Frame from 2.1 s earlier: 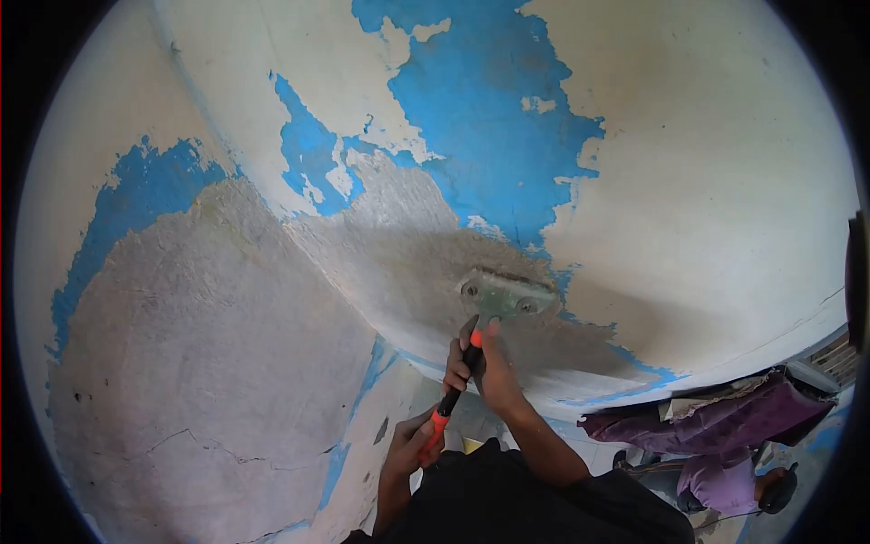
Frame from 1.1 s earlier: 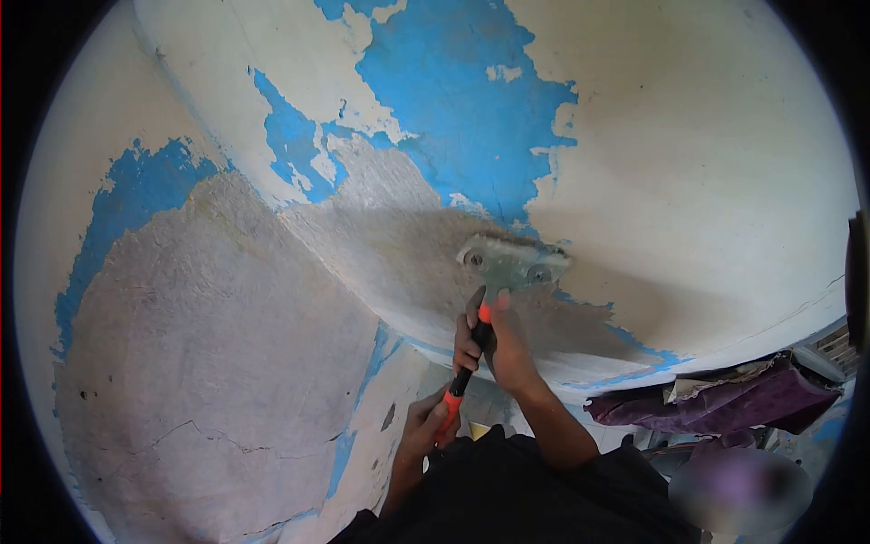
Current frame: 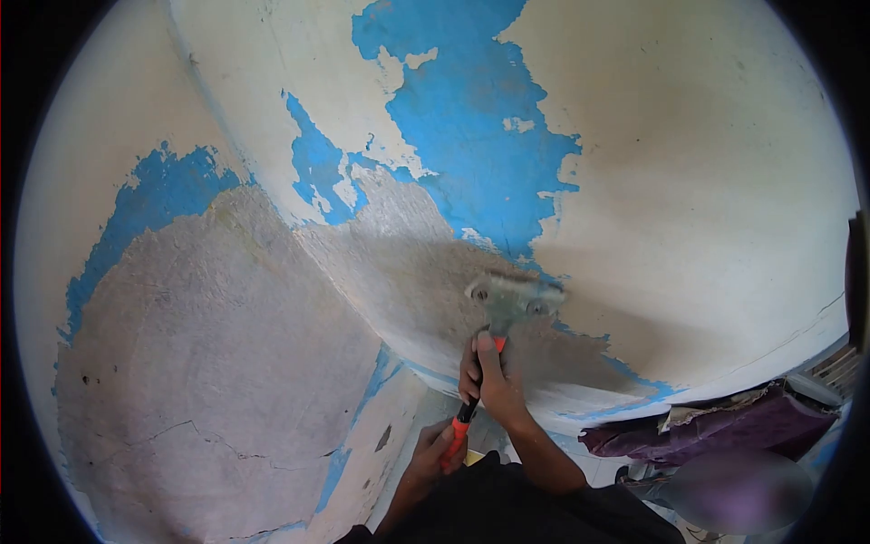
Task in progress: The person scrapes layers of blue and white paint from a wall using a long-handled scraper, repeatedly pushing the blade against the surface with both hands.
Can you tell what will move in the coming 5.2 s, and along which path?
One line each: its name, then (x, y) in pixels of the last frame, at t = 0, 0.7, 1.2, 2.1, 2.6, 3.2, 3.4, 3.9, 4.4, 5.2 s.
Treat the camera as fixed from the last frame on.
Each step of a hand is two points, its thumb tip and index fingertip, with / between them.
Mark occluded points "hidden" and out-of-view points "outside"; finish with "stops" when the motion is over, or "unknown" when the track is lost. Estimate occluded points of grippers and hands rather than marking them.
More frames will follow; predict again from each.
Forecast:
metal scraper with orange and black handle: (499, 330) (488, 336) (486, 332) (479, 324) (477, 335) (489, 327) (488, 338) (489, 330) (490, 330) (495, 336)
left hand: (446, 428)/(468, 435) (449, 432)/(477, 434) (444, 434)/(473, 436) (434, 432)/(463, 436) (435, 436)/(460, 448) (434, 426)/(456, 434) (440, 434)/(461, 440) (446, 433)/(471, 444) (448, 431)/(473, 442) (457, 437)/(483, 448)
right hand: (481, 339)/(474, 359) (487, 350)/(466, 370) (487, 345)/(466, 369) (478, 335)/(459, 363) (475, 339)/(458, 368) (490, 335)/(467, 364) (492, 341)/(467, 369) (488, 337)/(471, 369) (491, 338)/(475, 367) (496, 341)/(481, 374)

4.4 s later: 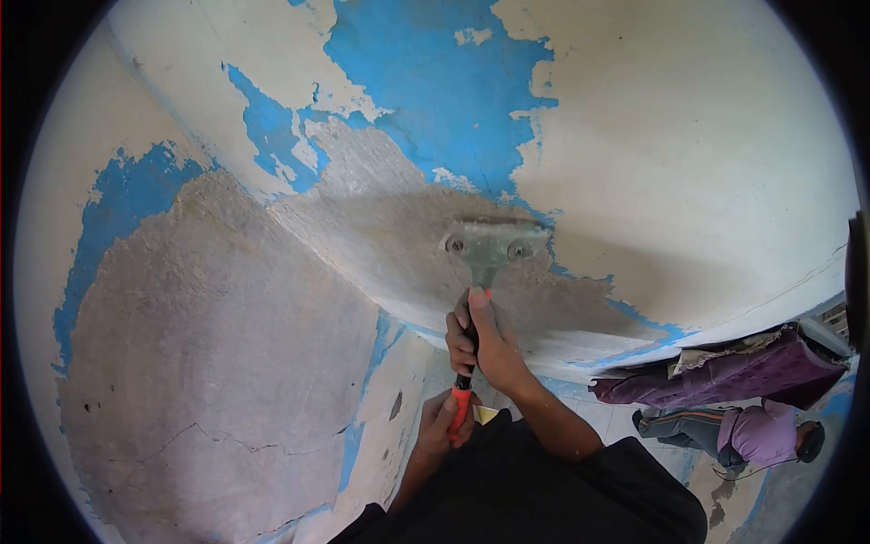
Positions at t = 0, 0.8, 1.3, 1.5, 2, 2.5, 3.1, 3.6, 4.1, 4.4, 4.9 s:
metal scraper with orange and black handle: (481, 282) (487, 287) (491, 294) (489, 293) (491, 297) (485, 291) (489, 285) (494, 296) (489, 283) (495, 297) (503, 277)
left hand: (450, 395)/(478, 404) (460, 401)/(490, 409) (462, 405)/(491, 412) (459, 405)/(488, 411) (466, 404)/(494, 409) (463, 402)/(491, 404) (462, 399)/(489, 402) (466, 403)/(494, 407) (461, 399)/(487, 402) (466, 400)/(489, 404) (468, 390)/(493, 392)
right hand: (481, 289)/(469, 324) (488, 293)/(476, 331) (491, 301)/(480, 336) stops

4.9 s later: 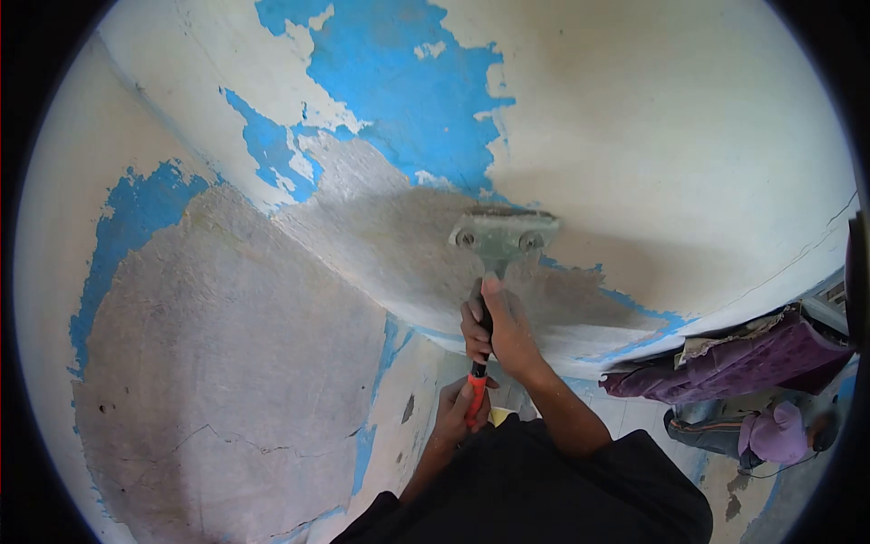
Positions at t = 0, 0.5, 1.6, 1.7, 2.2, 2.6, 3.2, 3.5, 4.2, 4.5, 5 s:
metal scraper with orange and black handle: (493, 272) (492, 285) (517, 303) (520, 302) (523, 319) (531, 317) (529, 312) (527, 310) (521, 315) (520, 318) (525, 308)
left hand: (466, 383)/(493, 385) (462, 379)/(486, 385) (483, 382)/(503, 392) (486, 382)/(505, 391) (494, 388)/(510, 401) (500, 388)/(515, 403) (497, 389)/(511, 406) (499, 391)/(517, 408) (500, 391)/(519, 415) (498, 394)/(514, 420) (490, 388)/(499, 418)
right hand: (489, 278)/(483, 318) (488, 284)/(481, 321) (521, 302)/(506, 336) (523, 300)/(508, 335) (524, 316)/(512, 345) (530, 316)/(520, 346) (531, 311)/(518, 344) (528, 310)/(519, 344) (523, 314)/(517, 347) (520, 317)/(513, 349) (529, 307)/(515, 343)

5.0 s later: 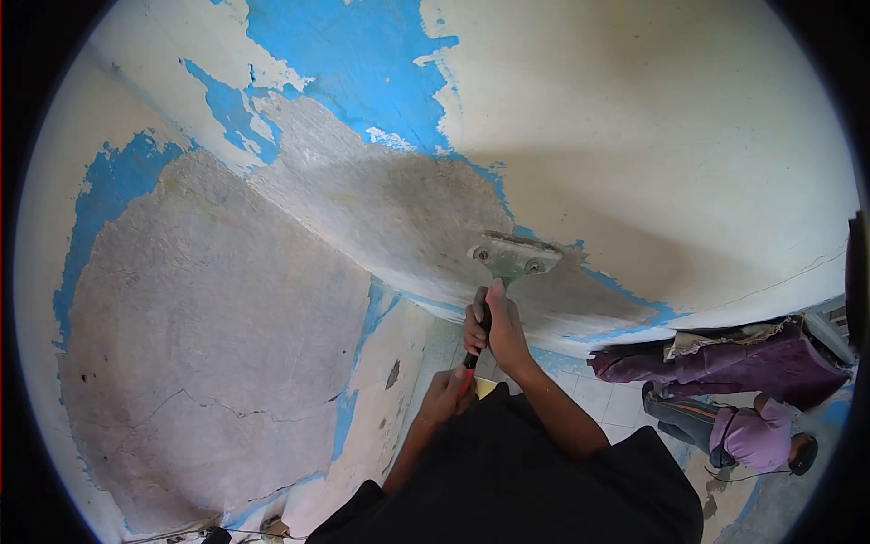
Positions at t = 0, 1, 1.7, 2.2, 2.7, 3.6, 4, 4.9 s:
left hand: (459, 365)/(468, 396) (443, 351)/(437, 381) (437, 346)/(433, 377) (445, 349)/(445, 381) (453, 359)/(457, 392) (472, 364)/(478, 397) (477, 361)/(488, 393) (474, 356)/(481, 391)
right hand: (501, 282)/(484, 320) (495, 281)/(480, 312) (462, 284)/(471, 310) (467, 280)/(479, 309) (467, 290)/(477, 316) (481, 292)/(488, 319) (486, 288)/(496, 316) (481, 282)/(489, 314)

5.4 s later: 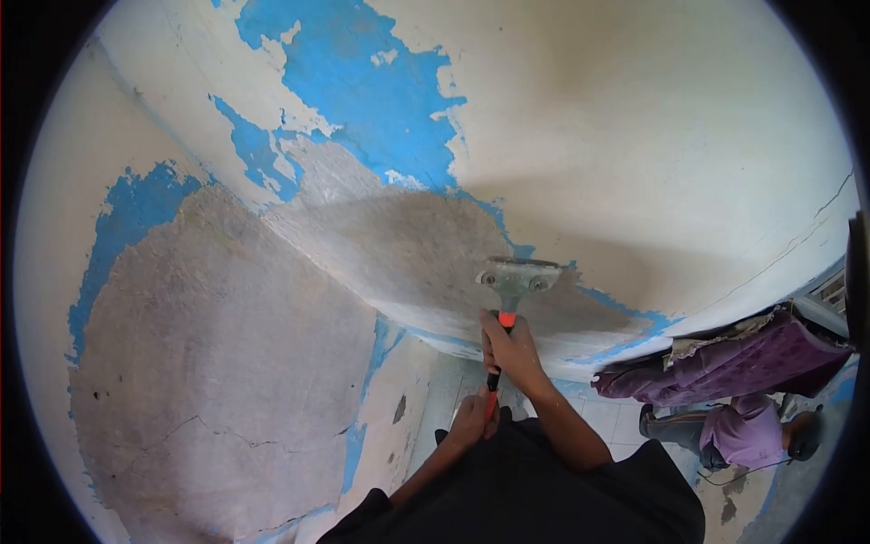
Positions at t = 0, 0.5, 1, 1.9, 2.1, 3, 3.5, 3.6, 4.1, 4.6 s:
metal scraper with orange and black handle: (508, 309) (507, 309) (514, 309) (518, 299) (519, 298) (517, 290) (514, 305) (517, 294) (519, 294) (513, 304)
left hand: (484, 386)/(493, 418) (481, 389)/(495, 421) (492, 384)/(501, 417) (499, 378)/(511, 411) (498, 379)/(510, 414) (492, 374)/(503, 409) (488, 387)/(495, 421) (486, 377)/(497, 413) (490, 377)/(500, 413) (488, 387)/(496, 422)
right hand: (484, 313)/(493, 338) (519, 313)/(490, 327) (520, 329)/(499, 347) (524, 317)/(509, 343) (523, 315)/(508, 342) (522, 306)/(504, 335) (516, 317)/(501, 346) (519, 308)/(503, 336) (520, 308)/(505, 337) (514, 317)/(501, 346)

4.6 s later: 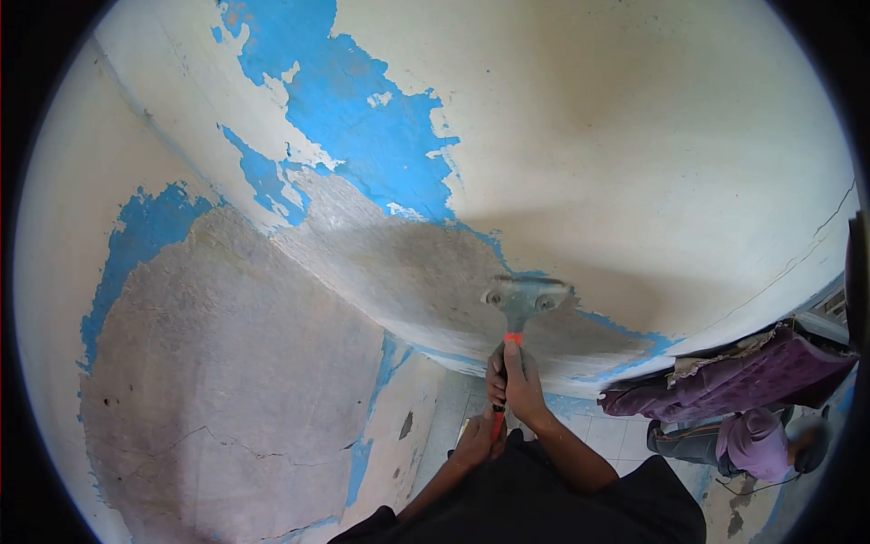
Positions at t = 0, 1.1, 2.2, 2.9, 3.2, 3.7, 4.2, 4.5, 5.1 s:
metal scraper with orange and black handle: (514, 328) (519, 327) (532, 325) (534, 328) (537, 327) (539, 331) (531, 330) (529, 332) (532, 324)
right hand: (513, 341)/(500, 369) (515, 339)/(503, 369) (529, 335)/(515, 365) (532, 339)/(520, 369) (536, 338)/(522, 370) (535, 340)/(523, 372) (533, 339)/(521, 370) (532, 339)/(520, 369) (535, 335)/(525, 362)

